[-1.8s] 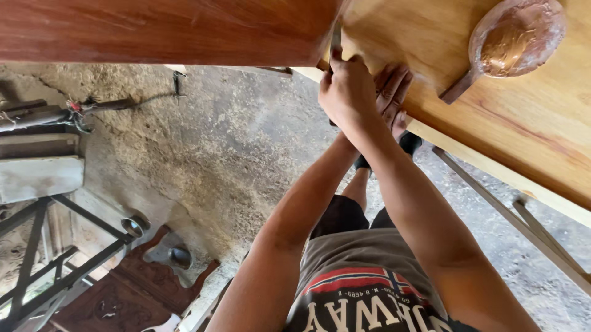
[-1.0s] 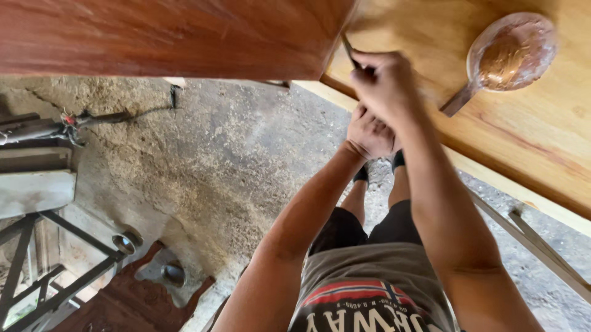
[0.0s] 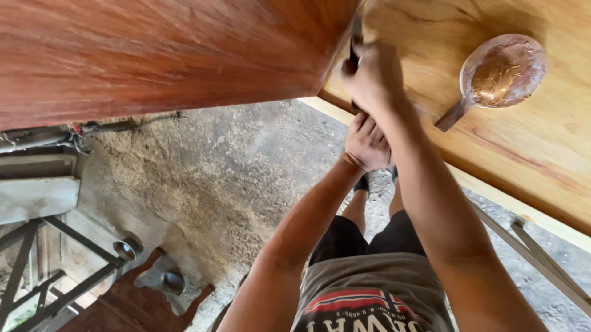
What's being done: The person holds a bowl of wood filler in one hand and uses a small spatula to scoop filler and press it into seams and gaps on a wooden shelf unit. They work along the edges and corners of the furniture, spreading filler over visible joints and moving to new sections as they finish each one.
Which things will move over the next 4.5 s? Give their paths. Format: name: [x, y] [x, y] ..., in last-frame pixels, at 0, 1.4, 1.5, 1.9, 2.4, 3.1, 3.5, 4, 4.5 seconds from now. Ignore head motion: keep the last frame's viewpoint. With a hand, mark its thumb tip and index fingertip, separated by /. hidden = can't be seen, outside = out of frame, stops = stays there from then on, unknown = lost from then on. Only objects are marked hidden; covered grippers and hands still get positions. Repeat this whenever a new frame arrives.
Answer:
small dark-handled putty knife: [355, 57] [382, 76] [411, 27] [405, 6] [384, 12] [386, 4] [383, 3] [378, 43] [410, 7]
left hand: [400, 141]/[395, 118] [411, 118]/[409, 106] [410, 115]/[404, 105] stops
right hand: [352, 59]/[356, 43] [388, 60]/[377, 48] [401, 37]/[385, 27] [394, 19]/outside [379, 18]/outside [377, 13]/outside [373, 8]/outside [373, 35]/[373, 9] [386, 19]/[393, 12]

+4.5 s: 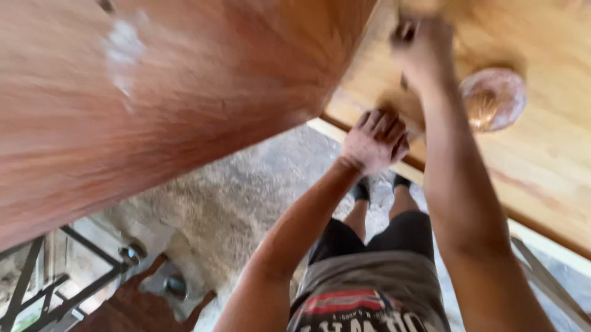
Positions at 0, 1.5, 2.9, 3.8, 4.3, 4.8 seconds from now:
small dark-handled putty knife: [404, 39] [391, 21] [368, 74] [363, 82] [387, 28] [380, 29]
left hand: [404, 137]/[398, 126] [398, 118]/[383, 113] [395, 126]/[383, 112] [395, 125]/[383, 108] [392, 125]/[381, 116] [392, 125]/[380, 116]
right hand: [382, 49]/[390, 43] [389, 35]/[363, 37] [366, 84]/[343, 84] [361, 91]/[336, 90] [379, 43]/[361, 38] outside

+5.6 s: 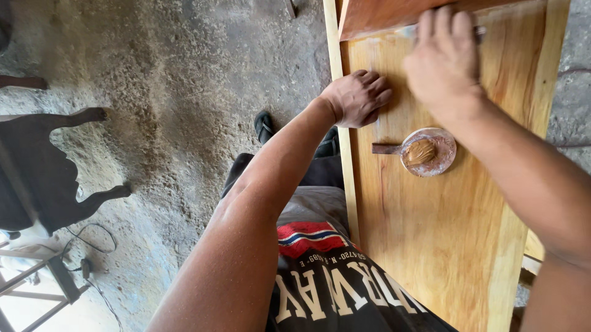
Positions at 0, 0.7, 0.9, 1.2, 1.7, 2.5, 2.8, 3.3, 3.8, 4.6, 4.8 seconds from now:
small dark-handled putty knife: [439, 32] [470, 74] [451, 68] [492, 60] [494, 61] [470, 57] [454, 53] [493, 43] [446, 51] [421, 50] [489, 38]
left hand: [377, 112]/[380, 96] [373, 113]/[373, 99] [369, 116]/[371, 99] [366, 112]/[370, 100] [364, 111]/[367, 101] [366, 109]/[367, 99] [365, 109]/[366, 100] [368, 109]/[367, 99] [364, 110]/[366, 100] [367, 110]/[368, 98] [364, 108]/[363, 100]
right hand: [423, 60]/[436, 44] [452, 82]/[450, 64] [447, 77]/[444, 58] [497, 65]/[515, 34] [480, 61]/[506, 35] [476, 35]/[487, 18] [469, 29]/[469, 31] [475, 26]/[467, 31] [459, 32]/[464, 27] [431, 27]/[445, 19] [467, 20]/[460, 27]

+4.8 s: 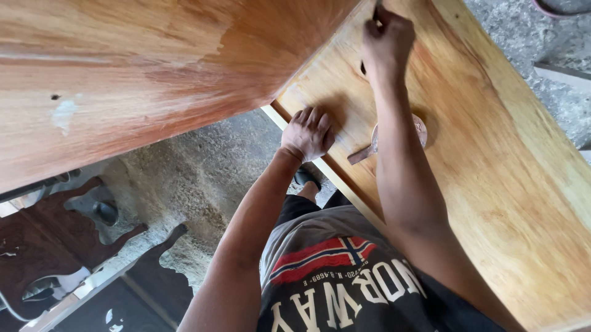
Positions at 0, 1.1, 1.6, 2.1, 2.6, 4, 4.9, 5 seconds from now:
small dark-handled putty knife: [375, 23] [367, 26] [360, 37] [382, 40] [394, 6] [338, 82] [425, 10] [437, 1]
right hand: [346, 26]/[347, 32] [355, 21]/outside [358, 28]/outside [366, 35]/[365, 35] [370, 3]/outside [317, 95]/[307, 77] outside outside

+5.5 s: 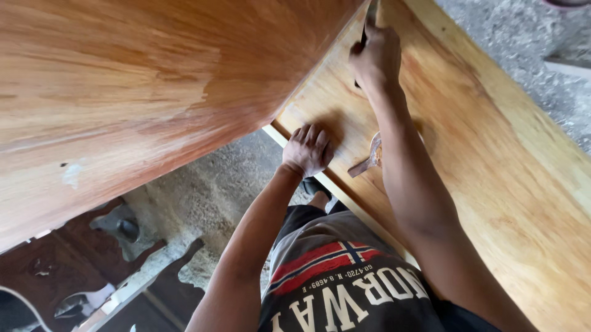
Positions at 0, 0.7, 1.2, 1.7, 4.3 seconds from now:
small dark-handled putty knife: [365, 39] [374, 23] [381, 19] [360, 31] hidden
right hand: [358, 31]/[366, 8] [366, 12]/outside [367, 11]/outside [352, 10]/outside [378, 28]/[381, 26]

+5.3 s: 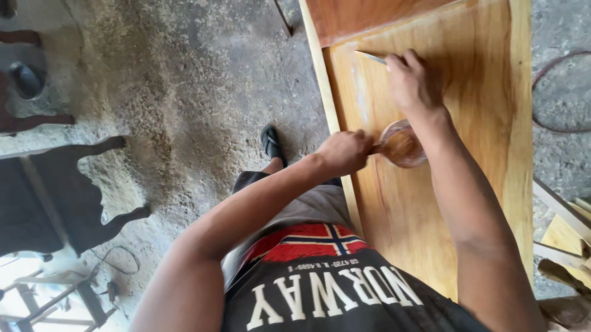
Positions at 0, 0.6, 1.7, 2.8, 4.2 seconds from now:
small dark-handled putty knife: [392, 63] [472, 38] [383, 76] [353, 133] [394, 126]
round handled bowl of wood filler: [404, 144] [379, 147] [124, 102] [110, 62] [112, 90]
left hand: [363, 153]/[364, 146] [346, 171]/[333, 165] [194, 124]/[209, 132] [214, 102]/[215, 92] [236, 96]/[241, 81]
right hand: [394, 60]/[393, 60] [476, 39]/[470, 43] [371, 87]/[377, 70] [354, 135]/[361, 127] [398, 127]/[400, 121]

